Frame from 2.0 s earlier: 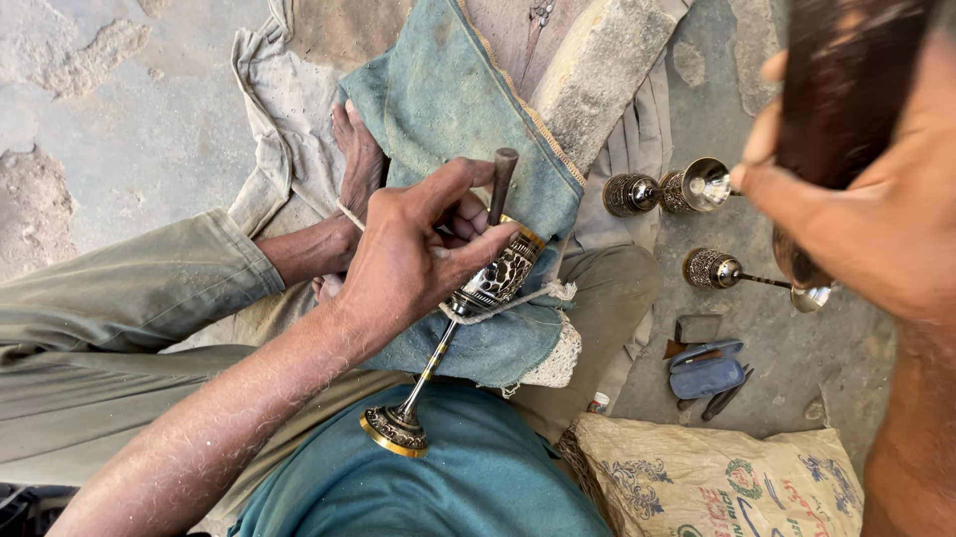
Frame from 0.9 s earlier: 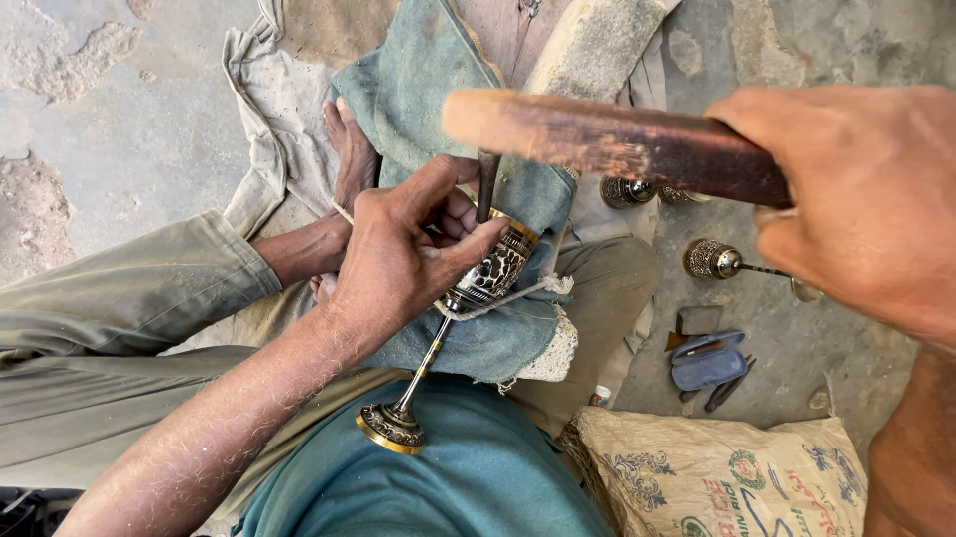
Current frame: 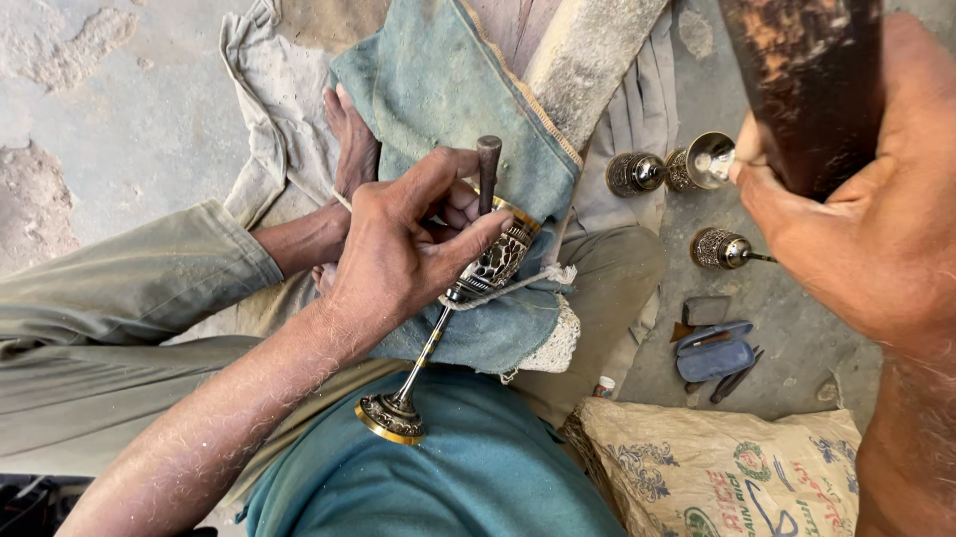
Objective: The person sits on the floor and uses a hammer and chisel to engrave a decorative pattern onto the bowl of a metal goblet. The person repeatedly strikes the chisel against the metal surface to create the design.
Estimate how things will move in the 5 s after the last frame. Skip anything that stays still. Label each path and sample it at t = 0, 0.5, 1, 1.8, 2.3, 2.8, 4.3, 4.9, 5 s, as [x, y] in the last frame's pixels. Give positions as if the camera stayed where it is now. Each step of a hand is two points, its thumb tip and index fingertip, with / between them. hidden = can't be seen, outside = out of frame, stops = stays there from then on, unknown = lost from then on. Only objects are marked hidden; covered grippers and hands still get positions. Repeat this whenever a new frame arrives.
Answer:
metal chisel: [487, 178] [492, 187] [543, 244] [561, 266] [574, 266] [571, 267] [561, 270] [561, 296] [584, 274]
wooden hammer stick: [804, 67] [902, 96] [848, 211] [780, 335] [737, 334] [723, 329] [871, 418] [702, 387] [756, 405]
left hand: [497, 230]/[481, 177] [501, 231]/[480, 189] [527, 287]/[557, 228] [532, 298]/[592, 249] [540, 293]/[598, 242] [540, 293]/[601, 249] [538, 300]/[603, 255] [533, 308]/[607, 299] [537, 299]/[615, 277]
right hand: [722, 157]/[737, 86] [743, 100]/[779, 69] [723, 296]/[754, 250] [674, 387]/[706, 373] [659, 393]/[684, 376] [661, 385]/[691, 369] [674, 425]/[712, 408] [631, 427]/[660, 415] [636, 429]/[670, 406]

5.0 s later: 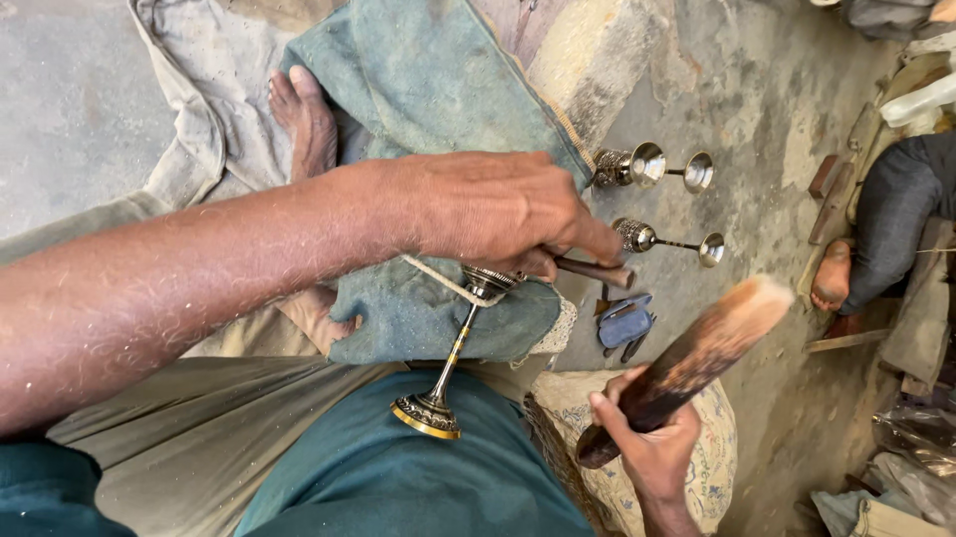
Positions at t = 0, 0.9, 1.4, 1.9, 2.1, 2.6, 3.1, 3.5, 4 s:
metal chisel: [592, 270] [577, 297] [574, 291] [581, 289] [577, 291] [570, 292] [574, 298] [570, 300] [597, 267]
wooden hammer stick: [690, 365] [649, 369] [653, 362] [791, 413] [683, 366] [683, 370] [752, 402] [712, 384] [697, 356]
left hand: [548, 294]/[618, 272] [535, 317]/[603, 293] [540, 315]/[612, 290] [540, 308]/[612, 283] [538, 306]/[610, 286] [539, 314]/[613, 292] [538, 314]/[604, 292] [537, 315]/[607, 295] [560, 291]/[615, 267]
right hand: [597, 399]/[623, 375] [614, 405]/[647, 394] [626, 401]/[649, 395] [644, 394]/[668, 391] [627, 401]/[650, 393] [628, 397]/[651, 391] [635, 396]/[665, 385] [638, 395]/[661, 391] [615, 388]/[635, 378]

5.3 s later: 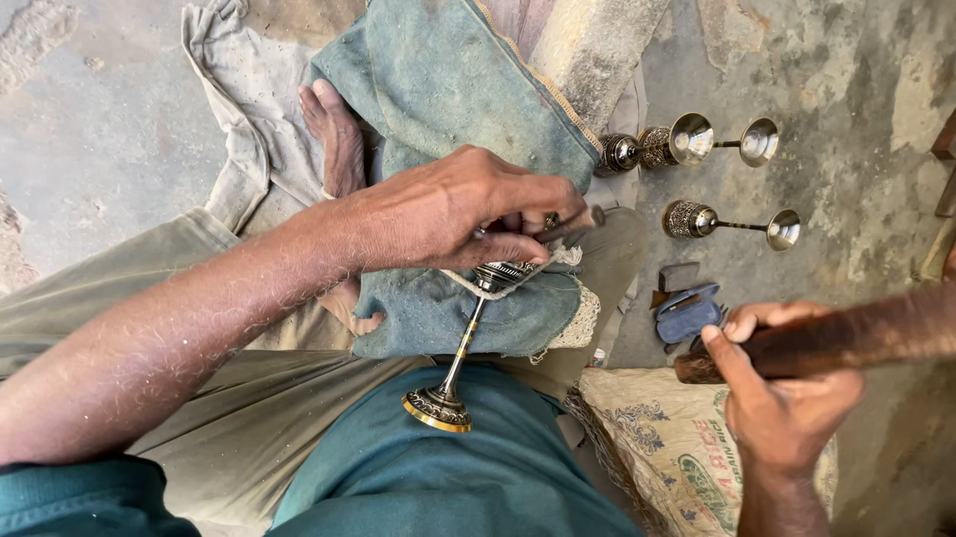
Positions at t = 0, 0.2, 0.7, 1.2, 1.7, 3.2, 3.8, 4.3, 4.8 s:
metal chisel: [568, 227] [558, 217] [564, 264] [513, 178] [521, 199] [519, 181] [520, 183] [525, 181] [529, 180]
wooden hammer stick: [844, 340] [824, 252] [767, 304] [833, 171] [691, 194] [677, 133] [683, 139] [720, 148] [651, 181]
left hand: [543, 268]/[566, 223] [540, 260]/[555, 208] [544, 285]/[590, 251] [515, 230]/[505, 187] [509, 241]/[527, 176] [520, 225]/[518, 165] [518, 225]/[522, 164] [521, 222]/[529, 165] [521, 220]/[532, 162]
right hand: [712, 332]/[743, 320] [724, 310]/[747, 304] [697, 331]/[717, 317] [744, 272]/[764, 252] [762, 232]/[768, 194] [741, 218]/[737, 181] [724, 224]/[732, 177] [719, 240]/[711, 184] [724, 243]/[714, 191]

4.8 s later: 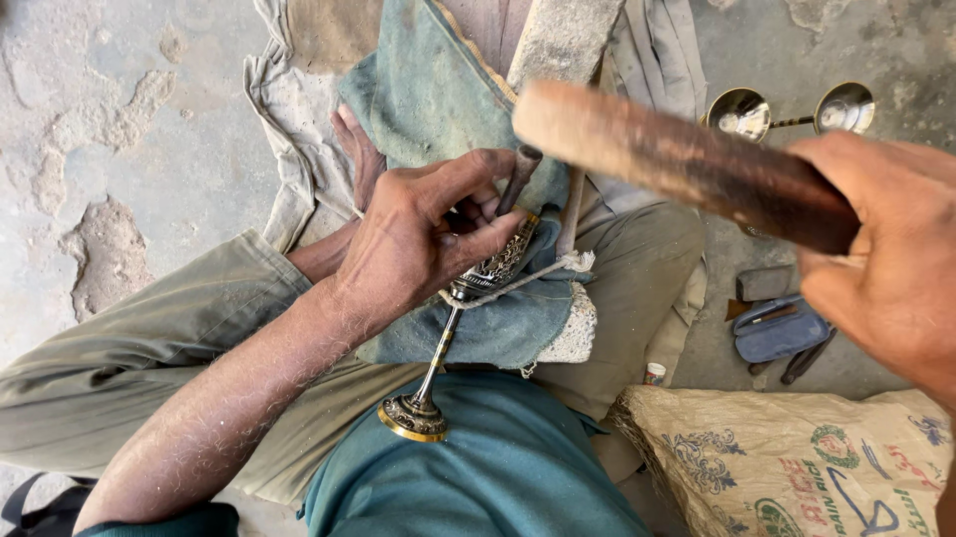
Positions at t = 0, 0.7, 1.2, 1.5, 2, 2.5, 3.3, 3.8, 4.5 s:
metal chisel: [515, 183] [512, 200] [531, 191] [515, 184] [504, 182] [458, 182] [482, 180] stops
wooden hammer stick: [690, 167] [809, 123] [805, 141] [894, 183] [710, 130] [674, 75] [634, 134] [687, 72] [810, 84]
left hand: [513, 226]/[515, 164] [519, 234]/[498, 203] [525, 243]/[513, 203] [521, 236]/[511, 184] [516, 213]/[493, 188] [495, 222]/[455, 204] [499, 217]/[482, 160] [497, 220]/[484, 160] [503, 224]/[486, 169]
right hand: [801, 237]/[779, 171] [776, 234]/[779, 167] [779, 236]/[768, 181] [793, 247]/[825, 212] [805, 231]/[799, 174] [806, 181]/[800, 110] [789, 186]/[768, 121] [784, 164]/[782, 102] [790, 169]/[797, 141]

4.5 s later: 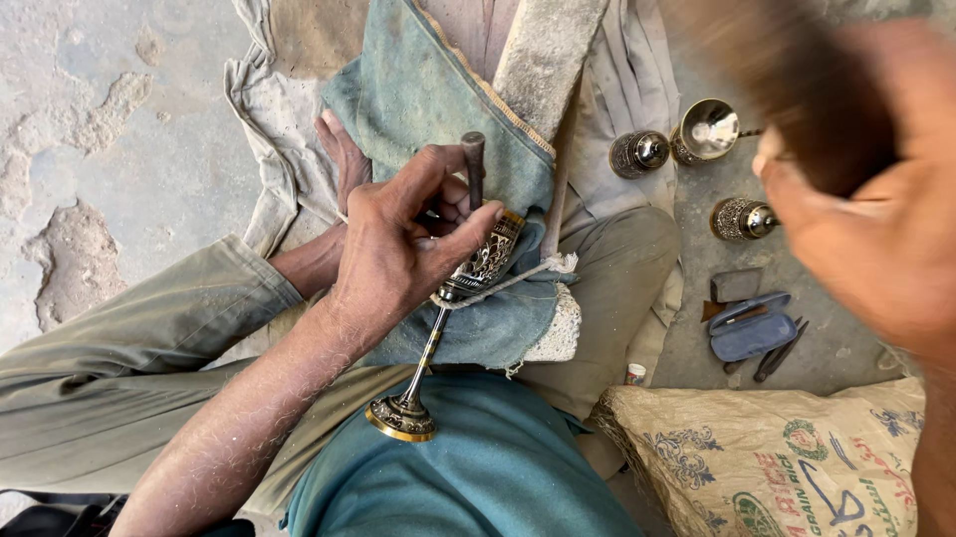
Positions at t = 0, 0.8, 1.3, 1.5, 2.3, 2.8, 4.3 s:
metal chisel: [475, 173] [506, 209] [524, 211] [528, 216] [537, 219] [537, 225] [523, 233]
wooden hammer stick: [784, 75] [816, 178] [717, 191] [683, 211] [677, 246] [707, 214] [686, 234]
left hand: [493, 216]/[475, 161] [504, 252]/[506, 190] [512, 253]/[528, 188] [513, 256]/[534, 190] [519, 257]/[548, 187] [520, 261]/[552, 190] [509, 272]/[533, 209]
right hand: [768, 156]/[774, 130] [704, 269]/[739, 190] [694, 314]/[725, 272] [707, 309]/[734, 277] [700, 316]/[738, 292] [705, 301]/[738, 281] [733, 308]/[759, 261]

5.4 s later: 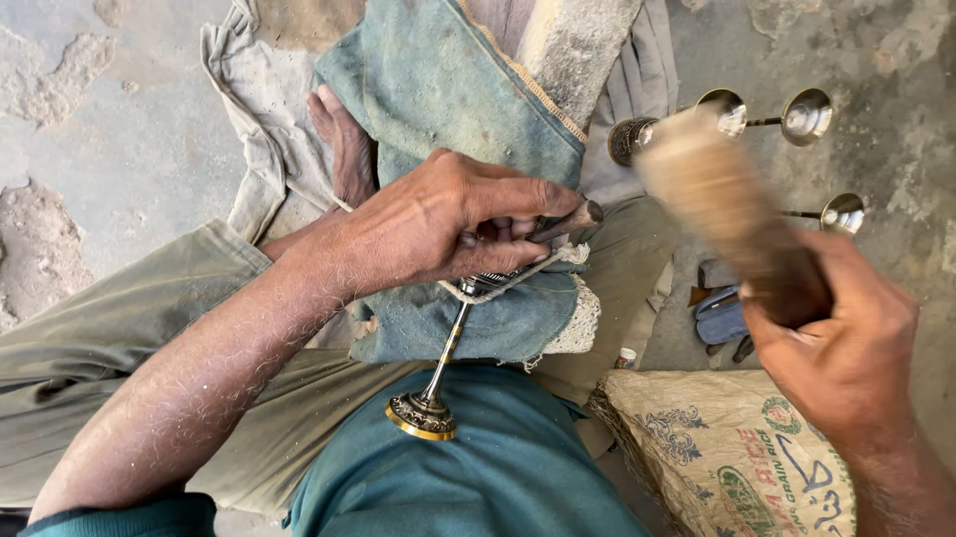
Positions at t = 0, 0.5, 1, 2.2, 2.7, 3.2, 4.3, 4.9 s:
metal chisel: [562, 225] [565, 228] [561, 227] [551, 199] [576, 230] [552, 172] [538, 152] [536, 156]
wooden hammer stick: [736, 221] [872, 275] [851, 263] [831, 178] [799, 213] [800, 196] [682, 142] [672, 151]
left hand: [544, 264]/[587, 207] [541, 267]/[586, 210] [544, 263]/[579, 209] [541, 242]/[555, 185] [556, 258]/[596, 210] [553, 216]/[555, 169] [531, 200]/[545, 125] [530, 198]/[548, 125]
right hand: [752, 292]/[772, 258] [760, 297]/[790, 268] [718, 305]/[751, 290] [718, 279]/[750, 259] [695, 290]/[717, 262] [684, 290]/[714, 255] [737, 200]/[738, 173] [741, 211]/[744, 167]

